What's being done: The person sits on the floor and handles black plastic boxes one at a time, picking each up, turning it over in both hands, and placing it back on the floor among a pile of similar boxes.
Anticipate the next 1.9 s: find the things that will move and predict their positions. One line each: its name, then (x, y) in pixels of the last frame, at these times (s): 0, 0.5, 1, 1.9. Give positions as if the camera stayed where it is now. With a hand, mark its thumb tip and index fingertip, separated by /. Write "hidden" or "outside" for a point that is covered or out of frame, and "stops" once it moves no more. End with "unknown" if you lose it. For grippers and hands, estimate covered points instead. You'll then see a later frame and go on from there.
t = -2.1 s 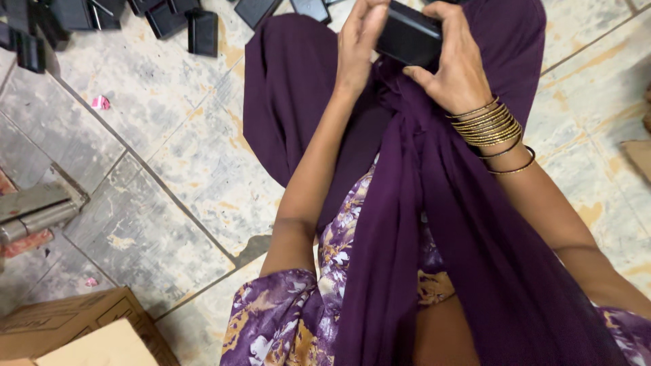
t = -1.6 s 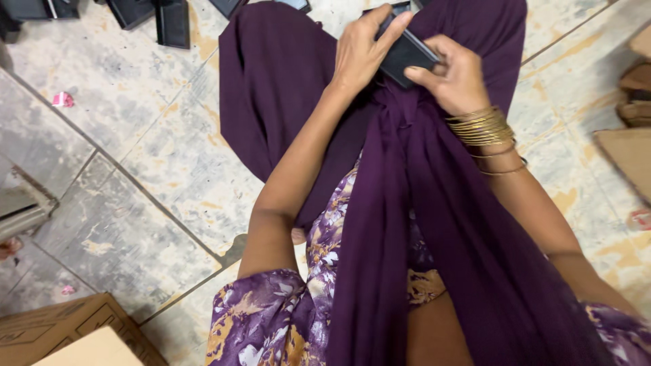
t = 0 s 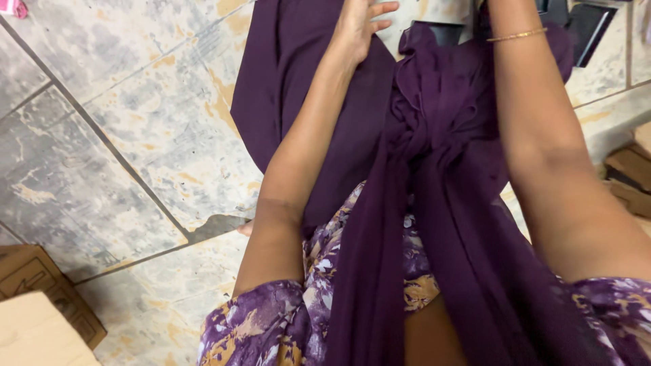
black plastic box half: hidden (560, 69) (584, 70) (478, 57)
black ribbed plastic box half: hidden hidden (496, 27) (447, 44)

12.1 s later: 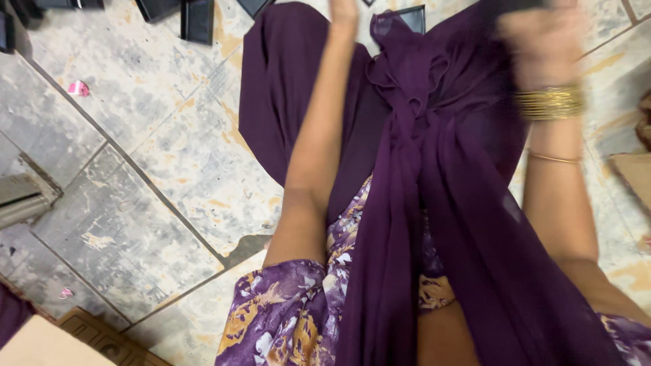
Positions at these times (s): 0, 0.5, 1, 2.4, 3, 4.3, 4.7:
black plastic box half: (411, 20) (411, 20) (387, 30) outside outside (551, 19) hidden
black ribbed plastic box half: hidden hidden hidden outside (414, 12) hidden hidden

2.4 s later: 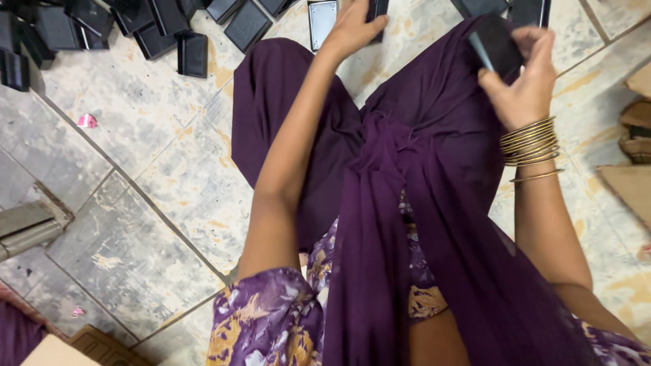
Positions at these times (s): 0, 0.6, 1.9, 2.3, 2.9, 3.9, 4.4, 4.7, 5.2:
black plastic box half: (494, 47) (354, 90) (465, 89) hidden hidden hidden hidden hidden hidden
black ribbed plastic box half: (377, 17) (379, 55) hidden hidden hidden hidden hidden hidden hidden
black plastic box half: (322, 24) (322, 24) (322, 24) (322, 24) (322, 24) (359, 53) (336, 33) (340, 33) (340, 58)
black plastic box half: hidden hidden hidden hidden (306, 26) (308, 29) (329, 35) (324, 36) (332, 65)
left hand: (395, 17)/outside (378, 60)/(374, 12) (364, 41)/(388, 31) (327, 17)/(339, 17) (278, 18)/outside (270, 11)/outside (310, 6)/outside (310, 8)/outside (304, 17)/(309, 33)
right hand: (483, 76)/(518, 37) (396, 75)/(414, 20) (471, 103)/(486, 72) (531, 46)/(531, 31) (338, 41)/(327, 14) (369, 73)/(361, 34) (326, 47)/(337, 11) (329, 52)/(342, 13) (341, 78)/(345, 52)

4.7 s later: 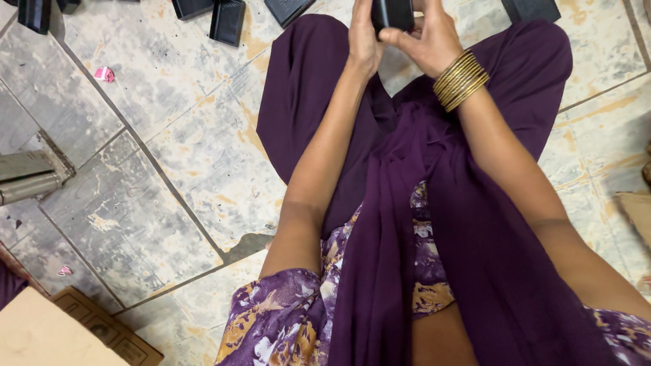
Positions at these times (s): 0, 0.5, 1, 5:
black plastic box half: (397, 14) (393, 40) (508, 73) hidden
black plastic box half: (378, 16) (382, 47) hidden hidden
left hand: outside outside/(362, 11) outside (321, 15)/outside
right hand: (385, 32)/outside (389, 62)/(400, 34) (478, 108)/(521, 69) (403, 48)/(405, 12)

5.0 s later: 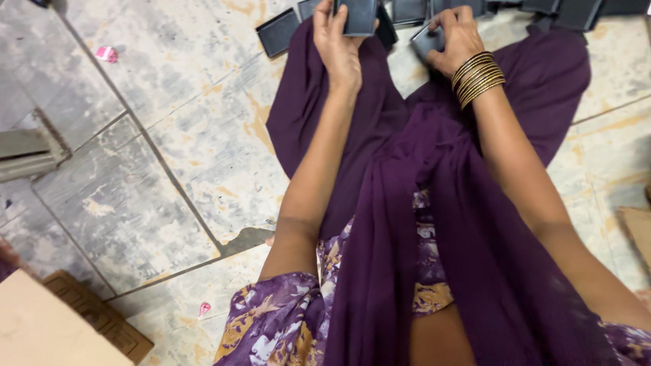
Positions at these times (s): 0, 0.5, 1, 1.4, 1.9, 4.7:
black plastic box half: (357, 14) (365, 1) (366, 2) (387, 18) (389, 22) hidden
black plastic box half: hidden hidden outside (409, 13) (409, 18) (536, 100)
black plastic box half: (429, 44) (435, 51) (440, 59) hidden hidden hidden
left hand: (343, 10)/outside (324, 5)/outside outside (380, 5)/outside (385, 7)/outside outside
right hand: (424, 51)/(429, 14) (382, 4)/outside outside (396, 35)/outside (400, 35)/outside (531, 134)/(565, 107)

